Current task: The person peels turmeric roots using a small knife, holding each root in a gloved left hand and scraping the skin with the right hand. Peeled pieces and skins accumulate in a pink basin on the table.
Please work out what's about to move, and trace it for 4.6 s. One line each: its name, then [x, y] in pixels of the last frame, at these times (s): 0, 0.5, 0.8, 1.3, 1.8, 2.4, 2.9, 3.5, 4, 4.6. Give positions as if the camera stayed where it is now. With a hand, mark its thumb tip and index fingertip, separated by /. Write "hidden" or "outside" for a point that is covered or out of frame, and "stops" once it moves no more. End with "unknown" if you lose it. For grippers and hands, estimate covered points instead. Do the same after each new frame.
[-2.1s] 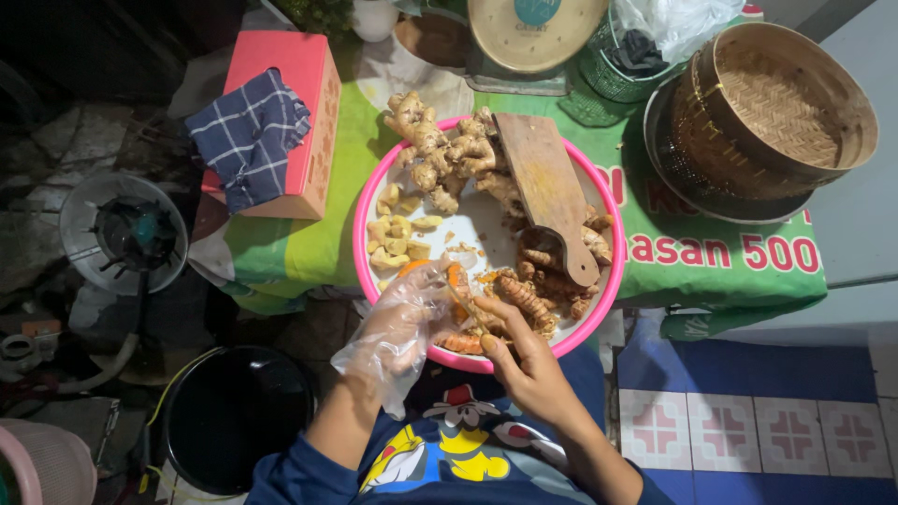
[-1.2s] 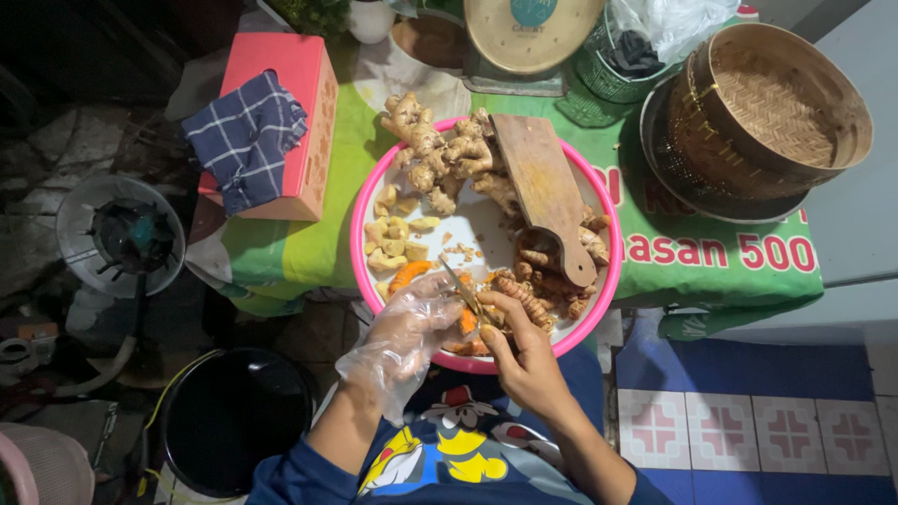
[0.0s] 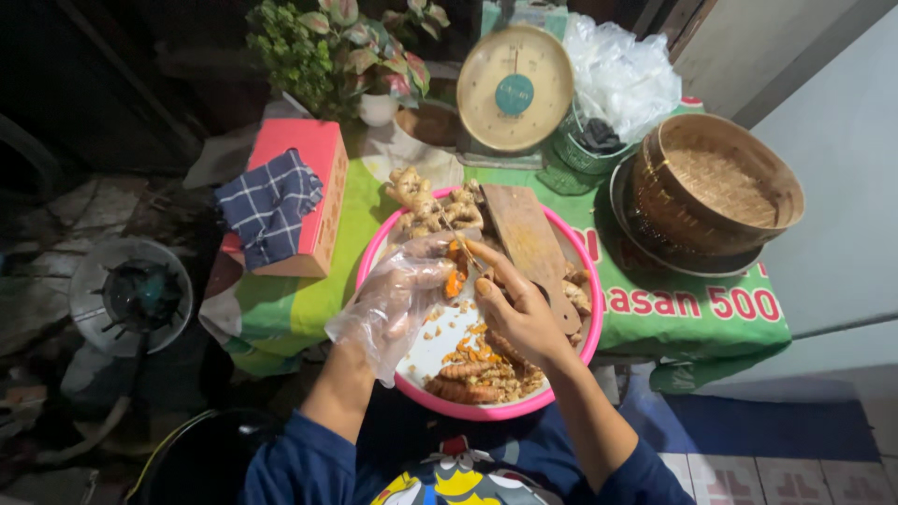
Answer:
small kitchen knife: [473, 262] [484, 254] [495, 253] [500, 242] [504, 229] [491, 266] [483, 293] stops
partly peeled orange turmeric root: [456, 271] [468, 273] [451, 248] hidden hidden [460, 260] [467, 259] [465, 257] [459, 262] [465, 274]
left hand: [448, 271]/[470, 234] [460, 265]/[472, 238] [442, 250]/[449, 219] [438, 261]/[446, 198] [456, 258]/[461, 210] [451, 258]/[450, 223] [456, 259]/[472, 229] [454, 259]/[472, 228] [453, 260]/[467, 235] [455, 272]/[470, 245]
right hand: [477, 285]/[468, 245] [485, 266]/[477, 239] [509, 260]/[490, 255] [527, 269]/[538, 214] [530, 277]/[546, 204] [504, 288]/[496, 252] [487, 316]/[479, 273] [484, 316]/[478, 271] [482, 315]/[476, 273] [482, 308]/[477, 275]

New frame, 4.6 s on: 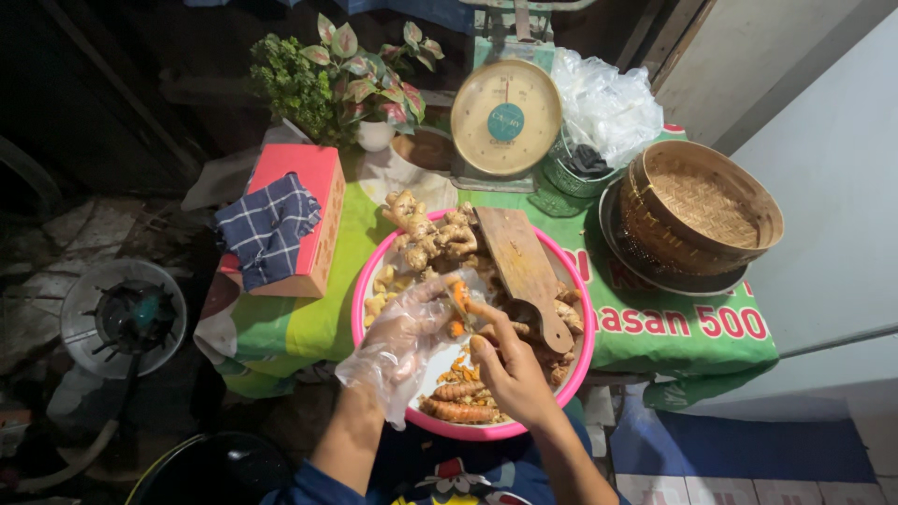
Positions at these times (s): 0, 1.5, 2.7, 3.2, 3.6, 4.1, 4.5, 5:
partly peeled orange turmeric root: [457, 307] [466, 324] [446, 290] [454, 301] [450, 296] [456, 302] [456, 305] [460, 312]
left hand: [448, 305]/[462, 277] [454, 317]/[464, 293] [435, 290]/[443, 262] [449, 304]/[460, 274] [446, 296]/[456, 268] [452, 304]/[468, 274] [449, 308]/[467, 276] [456, 316]/[473, 283]

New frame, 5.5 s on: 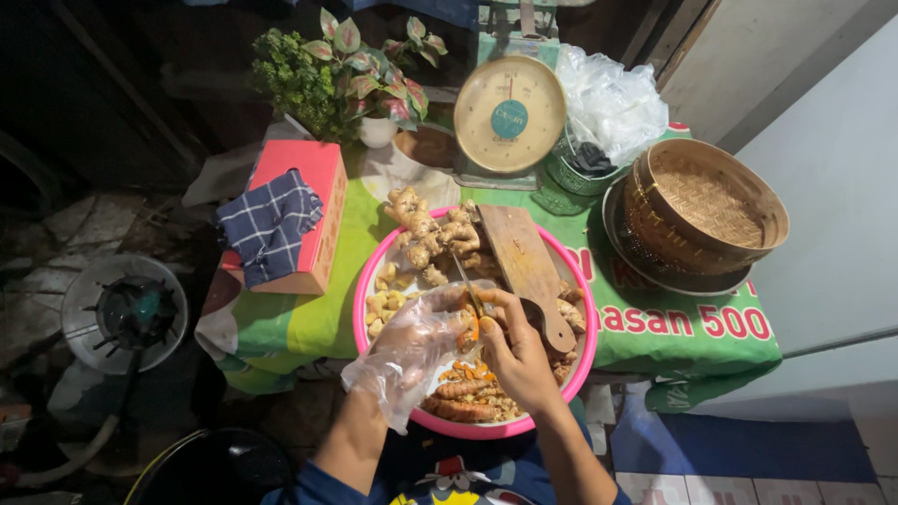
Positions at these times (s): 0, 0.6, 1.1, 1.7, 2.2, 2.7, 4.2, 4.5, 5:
small kitchen knife: [474, 304] [472, 310] [499, 315] [470, 318] [455, 333] [468, 329] [505, 304] [516, 309] [516, 306]
partly peeled orange turmeric root: [469, 321] [469, 318] [462, 308] [437, 286] [442, 293] [455, 303] [453, 294] [444, 283] [445, 283]
left hand: [463, 313]/[470, 286] [467, 325]/[484, 290] [454, 308]/[474, 279] [428, 288]/[438, 260] [433, 297]/[449, 267] [448, 310]/[461, 279] [442, 295]/[456, 265] [433, 291]/[445, 260] [437, 297]/[439, 259]
right hand: [482, 321]/[478, 293] [482, 329]/[477, 298] [505, 317]/[492, 295] [482, 344]/[483, 321] [468, 358]/[461, 311] [468, 338]/[469, 314] [517, 307]/[505, 287] [506, 311]/[491, 308] [504, 326]/[501, 313]

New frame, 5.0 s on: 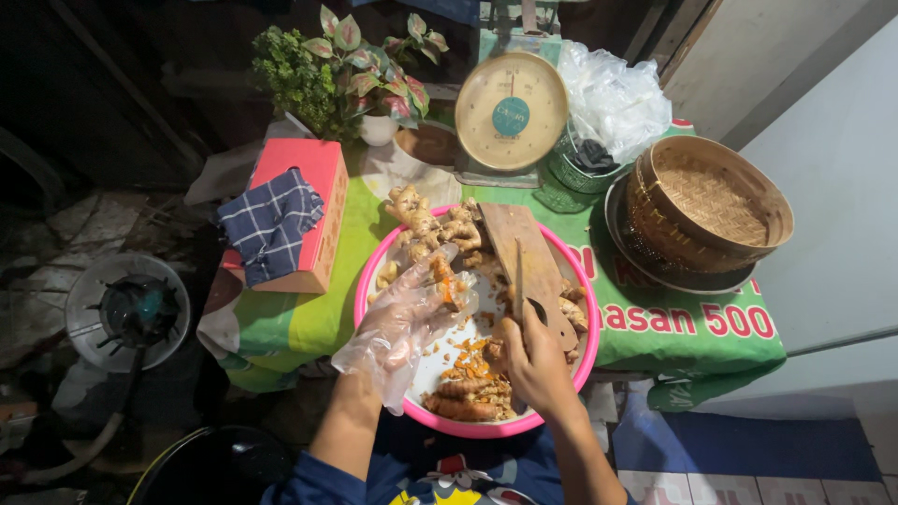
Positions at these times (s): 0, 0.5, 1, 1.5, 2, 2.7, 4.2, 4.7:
small kitchen knife: [518, 304] [466, 326] [468, 322] [468, 322] [468, 318] [476, 322] [472, 331] [494, 319]
partly peeled orange turmeric root: [446, 282] [449, 288] [452, 290] [456, 296] [456, 298] [459, 307] [460, 315] [432, 304]
left hand: [439, 296]/[441, 257] [441, 295]/[451, 260] [439, 294]/[449, 269] [446, 302]/[459, 270] [447, 307]/[456, 273] [449, 312]/[461, 283] [452, 334]/[469, 293] [426, 305]/[435, 274]
right hand: [506, 325]/[503, 311] [473, 348]/[470, 305] [471, 340]/[467, 308] [471, 337]/[468, 312] [475, 337]/[469, 301] [485, 339]/[474, 306] [488, 341]/[473, 304] [487, 334]/[496, 290]

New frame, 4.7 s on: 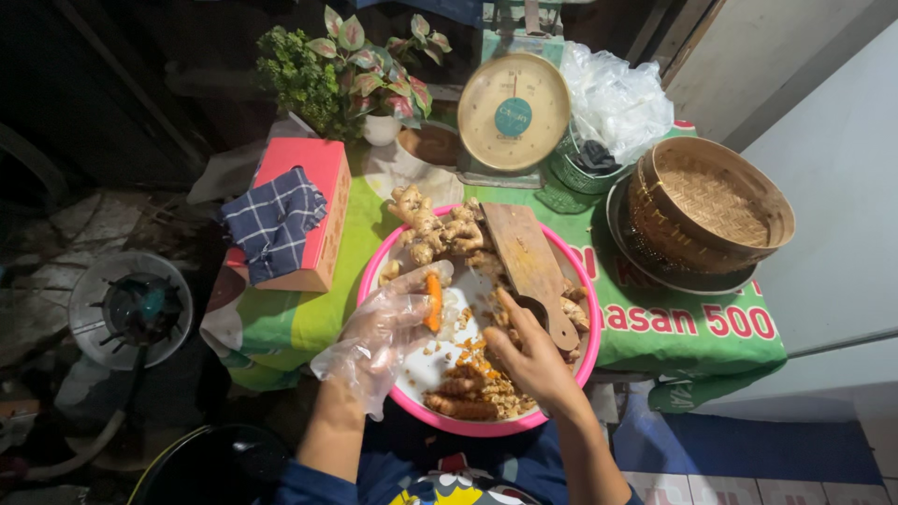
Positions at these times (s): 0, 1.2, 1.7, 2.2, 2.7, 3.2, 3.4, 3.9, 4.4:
small kitchen knife: [495, 317] [454, 332] [455, 329] [476, 312] [472, 330] [456, 340] [453, 334] [467, 343] [460, 330]
partly peeled orange turmeric root: [434, 302] [443, 295] [444, 296] [460, 305] [444, 301] [443, 301] [447, 299] [449, 306] [450, 306]
left hand: [427, 302]/[436, 271] [429, 297]/[438, 277] [431, 308]/[435, 281] [447, 306]/[451, 281] [432, 296]/[444, 270] [430, 301]/[446, 272] [416, 301]/[443, 275] [438, 307]/[452, 281] [433, 298]/[446, 276]
right hand: [488, 331]/[498, 288] [467, 358]/[462, 309] [460, 347]/[464, 312] [487, 319]/[476, 312] [478, 351]/[468, 310] [465, 360]/[456, 320] [461, 354]/[460, 319] [471, 358]/[464, 312] [461, 344]/[464, 306]

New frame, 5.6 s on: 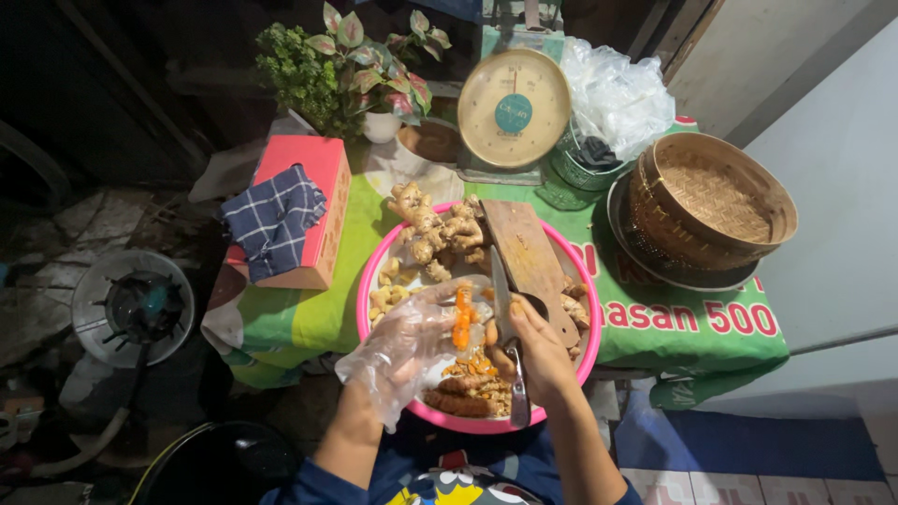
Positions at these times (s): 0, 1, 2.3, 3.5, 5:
small kitchen knife: [505, 323] [467, 329] [477, 317] [465, 330] [510, 314]
left hand: [455, 310]/[476, 286] [441, 317]/[452, 297] [454, 325]/[460, 307] [443, 324]/[453, 295] [468, 324]/[477, 303]
right hand: [515, 314]/[497, 304] [473, 347]/[472, 300] [483, 330]/[482, 301] [470, 343]/[470, 302] [493, 317]/[484, 310]

